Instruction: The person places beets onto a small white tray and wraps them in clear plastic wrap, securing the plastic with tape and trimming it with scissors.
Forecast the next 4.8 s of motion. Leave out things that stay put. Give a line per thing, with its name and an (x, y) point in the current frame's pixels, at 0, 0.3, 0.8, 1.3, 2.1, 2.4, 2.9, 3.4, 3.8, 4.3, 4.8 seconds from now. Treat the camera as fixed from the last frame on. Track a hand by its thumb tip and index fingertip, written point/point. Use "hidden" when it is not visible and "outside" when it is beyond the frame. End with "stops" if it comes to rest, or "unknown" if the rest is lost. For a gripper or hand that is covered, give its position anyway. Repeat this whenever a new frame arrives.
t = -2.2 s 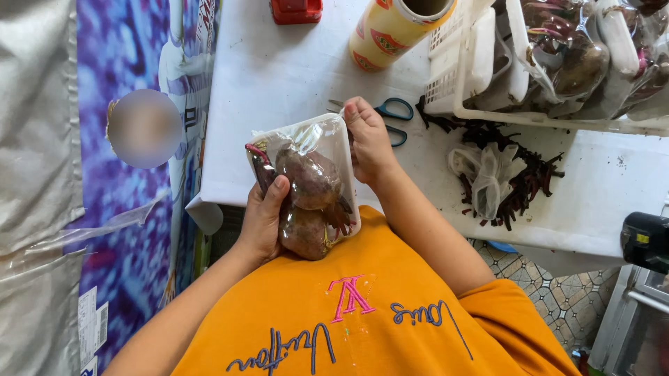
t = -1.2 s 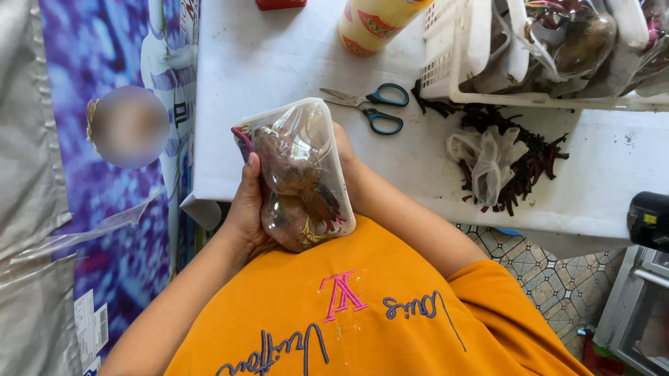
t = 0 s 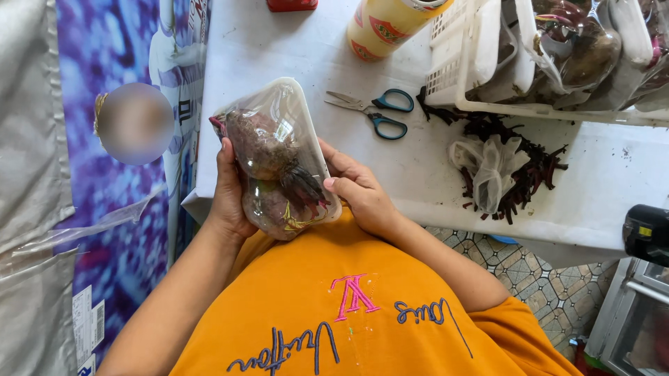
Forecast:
white tray of beets in plastic wrap: (278, 159) (279, 158) (278, 160) (276, 159) (258, 105) (278, 101) (284, 121) (293, 127) (291, 146) stops
left hand: (225, 127)/(276, 124) (227, 125)/(279, 124) (239, 129)/(275, 126) (239, 128)/(272, 128) (271, 98)/(244, 88) (289, 106)/(293, 84) (320, 149)/(304, 113) (312, 158)/(289, 110) (260, 50)/(250, 36) outside (274, 6)/(272, 8)
right hand: (328, 180)/(314, 138) (329, 173)/(313, 160) (328, 174)/(322, 175) (326, 169)/(328, 170) (334, 103)/(321, 104) (340, 80)/(310, 96) (349, 109)/(348, 94) (309, 11)/outside outside (306, 67)/(303, 74) (313, 100)/(332, 73)

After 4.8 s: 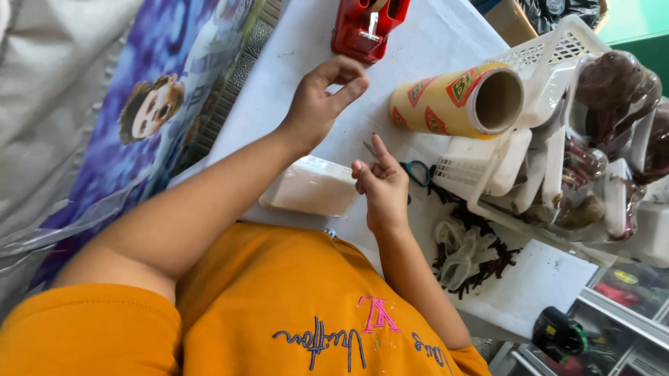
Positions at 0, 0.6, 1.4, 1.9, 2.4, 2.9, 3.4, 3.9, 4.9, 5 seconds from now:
left hand: (366, 82)/(363, 81) (299, 154)/(294, 152) (291, 141)/(283, 123) (277, 121)/(271, 106) (355, 44)/(353, 51) (389, 86)/(387, 85) (348, 180)/(343, 178) (337, 169)/(333, 162) (338, 145)/(333, 132) (334, 127)/(328, 124)
right hand: (356, 162)/(376, 138) (278, 216)/(300, 215) (354, 148)/(365, 146) (361, 16)/(360, 23) (338, 120)/(336, 122) (361, 167)/(378, 156) (310, 225)/(327, 226) (312, 213)/(327, 223) (370, 21)/(359, 33) (364, 45)/(356, 55)

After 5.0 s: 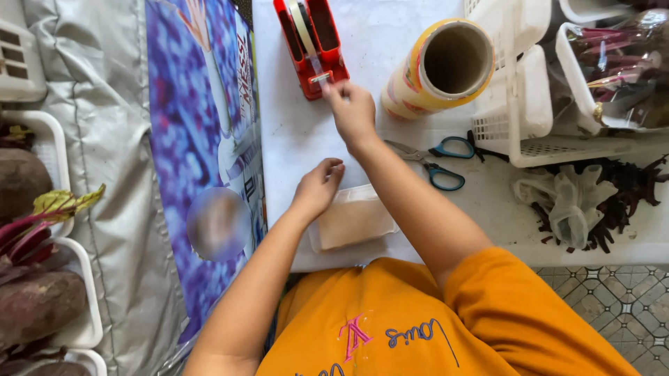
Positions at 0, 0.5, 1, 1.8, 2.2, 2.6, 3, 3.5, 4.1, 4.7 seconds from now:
white tray of beets in plastic wrap: (353, 218) (353, 218) (353, 218) (353, 218) (362, 220) (360, 222) (362, 221) (366, 225) (340, 208) (343, 221)
left hand: (342, 166)/(341, 163) (329, 92)/(330, 96) (427, 166)/(423, 165) (399, 196)/(396, 195) (397, 193)/(392, 174) (380, 179)/(378, 165) (316, 206)/(311, 199) (288, 240)/(289, 238) (318, 229)/(304, 205) (332, 241)/(305, 230)
right hand: (325, 89)/(326, 99) (348, 147)/(347, 149) (413, 208)/(430, 180) (402, 233)/(417, 227) (407, 231)/(408, 219) (412, 229)/(408, 225) (410, 186)/(400, 181) (406, 189)/(406, 182) (383, 190)/(374, 175) (393, 184)/(390, 166)

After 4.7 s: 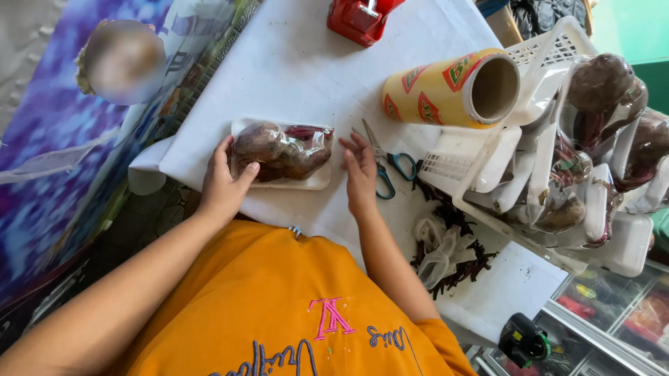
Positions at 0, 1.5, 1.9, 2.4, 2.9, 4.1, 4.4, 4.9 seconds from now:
strip of clear tape: hidden hidden (355, 86) (381, 106) (356, 147) (323, 205) (328, 212) (312, 216)
left hand: (256, 164)/(230, 136) (358, 53)/(343, 66) (364, 70)/(361, 70) (371, 114)/(388, 96) (343, 161)/(367, 145) (315, 184)/(305, 135) (320, 172)/(316, 125) (315, 214)/(313, 210)
right hand: (349, 151)/(355, 134) (351, 72)/(346, 76) (351, 98)/(349, 96) (369, 128)/(377, 113) (365, 144)/(370, 134) (325, 213)/(336, 208) (324, 218)/(333, 211) (301, 221)/(308, 209)

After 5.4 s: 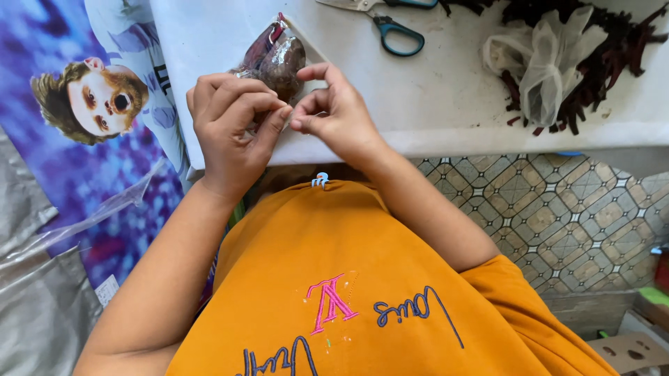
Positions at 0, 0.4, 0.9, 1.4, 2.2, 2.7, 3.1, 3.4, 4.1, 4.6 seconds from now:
white tray of beets in plastic wrap: (272, 65) (272, 65) (272, 65) (272, 65) (272, 65) (272, 65) (272, 65) (272, 65) (274, 84) (276, 86)
strip of clear tape: (292, 113) (295, 122) (296, 126) (296, 128) (282, 122) (279, 120) (280, 121) (280, 121) hidden hidden
left hand: (285, 100)/(280, 108) (287, 104)/(280, 111) (294, 113)/(287, 115) (287, 108)/(282, 110) (273, 106)/(267, 108) (270, 105)/(264, 107) (271, 105)/(265, 107) (270, 105)/(262, 108) (259, 92)/(246, 61) (253, 83)/(250, 62)
right hand: (293, 120)/(301, 80) (303, 133)/(313, 89) (300, 133)/(303, 131) (302, 142)/(314, 106) (291, 130)/(314, 113) (289, 127)/(311, 111) (291, 130)/(311, 111) (287, 131)/(311, 108) (295, 130)/(308, 109) (294, 125)/(311, 110)

